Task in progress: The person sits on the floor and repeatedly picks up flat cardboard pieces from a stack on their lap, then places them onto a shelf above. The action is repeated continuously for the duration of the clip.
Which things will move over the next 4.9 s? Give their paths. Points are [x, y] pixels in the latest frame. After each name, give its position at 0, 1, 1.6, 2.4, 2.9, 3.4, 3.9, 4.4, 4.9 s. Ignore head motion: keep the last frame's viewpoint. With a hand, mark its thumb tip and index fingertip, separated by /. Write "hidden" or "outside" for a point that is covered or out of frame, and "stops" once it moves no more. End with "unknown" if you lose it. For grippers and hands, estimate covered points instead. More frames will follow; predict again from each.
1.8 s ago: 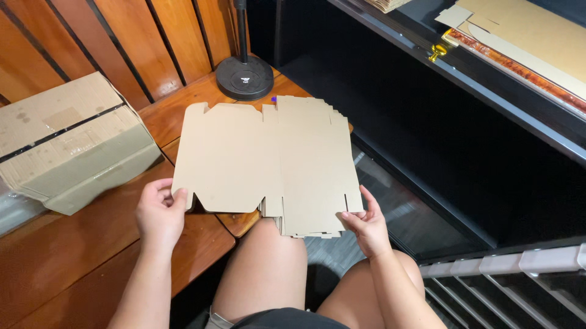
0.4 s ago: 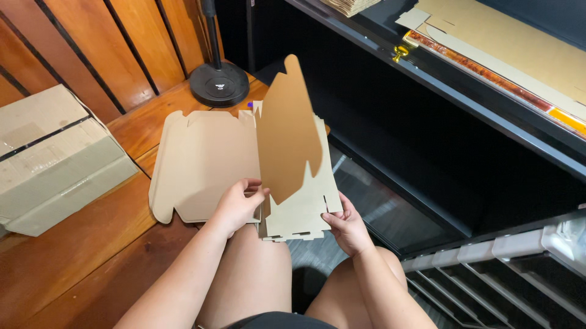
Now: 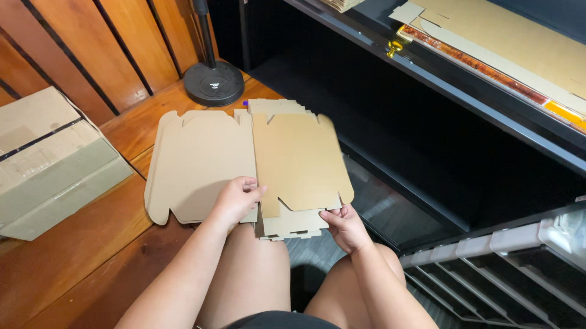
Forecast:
flat die-cut cardboard box blank: [298, 166] [302, 163] [279, 145] [293, 167] [426, 117] [552, 21] [541, 31] [531, 39] [525, 41]
left hand: [264, 187]/[253, 183] [287, 179]/[280, 165] [287, 177]/[275, 159] [224, 197]/[220, 171] [308, 134]/[313, 111] [426, 2]/[422, 2] [425, 6]/[421, 11] [423, 16]/[418, 13] [417, 21]/[412, 18]
right hand: [323, 216]/[330, 197] [336, 204]/[337, 198] [310, 205]/[320, 200] [370, 231]/[380, 211] [536, 227]/[565, 192] outside outside outside outside

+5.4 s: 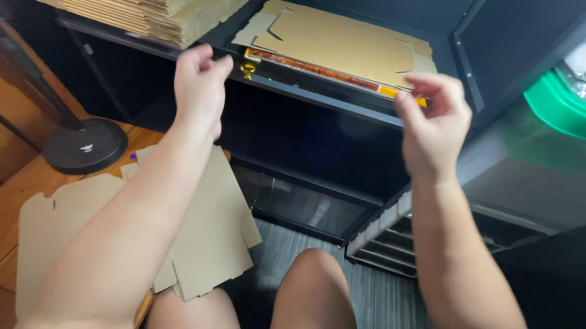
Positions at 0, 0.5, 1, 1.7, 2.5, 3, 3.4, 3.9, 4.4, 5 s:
flat die-cut cardboard box blank: [188, 228] [188, 228] [117, 240] [109, 242] [101, 245] [113, 241] [127, 234] [138, 229] [149, 225] [147, 225]
left hand: [228, 59]/[209, 47] [85, 243]/[81, 241] [46, 309]/[4, 313] [64, 323]/[21, 317] [58, 322]/[19, 317] [28, 298]/[24, 303] [55, 293]/[43, 294] [75, 286]/[57, 277] [88, 278]/[72, 274] [95, 278]/[75, 275]
right hand: [402, 94]/[409, 79] [262, 210]/[259, 202] [247, 229]/[261, 235] [247, 230]/[260, 233] [248, 230]/[257, 227] [258, 217]/[263, 218] [263, 213]/[267, 214] [274, 208]/[275, 207] stops

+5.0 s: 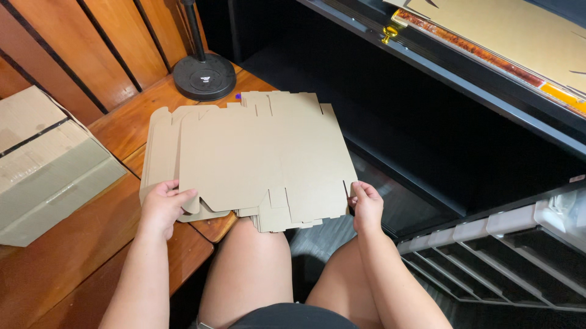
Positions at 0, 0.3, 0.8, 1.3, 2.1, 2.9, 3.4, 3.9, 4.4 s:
flat die-cut cardboard box blank: [267, 159] [266, 159] [266, 160] [269, 157] [242, 154] [242, 164] [255, 160] [236, 125] [245, 129]
left hand: [196, 192]/[180, 184] [196, 192]/[179, 184] [191, 188]/[178, 184] [189, 188]/[178, 183] [185, 188]/[182, 182] [194, 179]/[189, 175] [216, 161]/[209, 153] [211, 141]/[197, 147] [209, 155]/[199, 164]
right hand: [355, 183]/[355, 183] [353, 183]/[354, 183] [353, 184]/[356, 180] [363, 175]/[363, 171] [270, 182]/[271, 171] [282, 193]/[280, 173] [332, 167]/[317, 158] [309, 183]/[319, 176] [285, 187]/[301, 159]

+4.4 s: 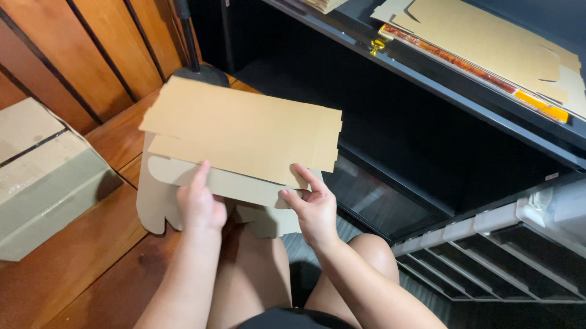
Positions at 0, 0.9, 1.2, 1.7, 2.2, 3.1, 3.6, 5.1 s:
flat die-cut cardboard box blank: [243, 137] [430, 55] [500, 16] [505, 19] [494, 29] [486, 39] [480, 46] [480, 46]
flat die-cut cardboard box blank: [169, 196] [169, 196] [169, 196] [169, 196] [169, 196] [169, 196] [169, 196] [238, 174]
left hand: [208, 163]/[197, 172] [332, 87]/[320, 63] [411, 30]/outside [427, 10]/outside [420, 17]/[417, 5] [403, 30]/[418, 31] [415, 22]/[408, 12] [163, 224]/[142, 210]
right hand: [282, 193]/[297, 166] [531, 142]/[555, 96] outside [584, 63]/outside [581, 58]/outside [553, 85]/[580, 62] [576, 69]/outside [322, 197]/[325, 201]

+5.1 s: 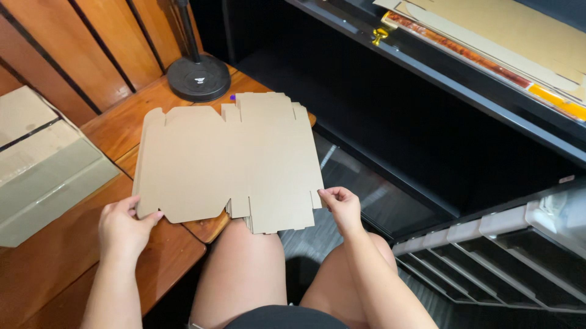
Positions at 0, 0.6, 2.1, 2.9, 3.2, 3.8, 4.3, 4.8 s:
flat die-cut cardboard box blank: [231, 164] [230, 164] [230, 161] [230, 161] [230, 160] [240, 159] [279, 147] [286, 160]
left hand: [159, 214]/[138, 198] [161, 219]/[133, 204] [153, 204]/[131, 197] [140, 193]/[137, 201] [139, 189]/[138, 200] [127, 149]/[164, 131] [260, 171]/[257, 161] [259, 170]/[247, 162]
right hand: [321, 190]/[324, 195] [315, 195]/[326, 202] [325, 189]/[328, 190] [322, 191]/[323, 183] stops

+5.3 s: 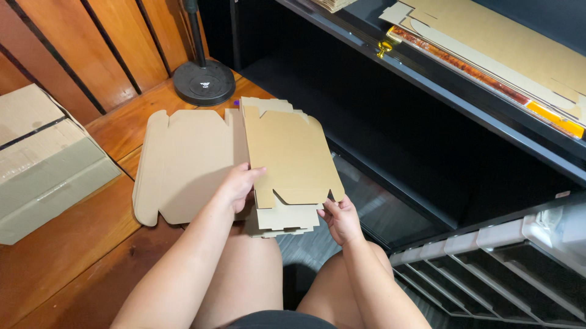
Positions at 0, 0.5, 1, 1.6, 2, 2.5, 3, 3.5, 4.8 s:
flat die-cut cardboard box blank: [288, 163] [286, 155] [274, 148] [279, 151] [296, 137] [419, 80] [541, 13] [528, 20] [512, 44]
left hand: [269, 166]/[263, 164] [277, 171]/[266, 159] [278, 170]/[263, 161] [234, 152]/[221, 142] [213, 150]/[204, 135] [299, 82]/[300, 87] outside outside/[421, 8] [417, 22]/[397, 32]
right hand: [324, 199]/[328, 192] [338, 196]/[330, 192] [298, 197]/[308, 192] [319, 203]/[335, 191] [356, 209]/[376, 182] [528, 179]/[536, 154] outside outside outside

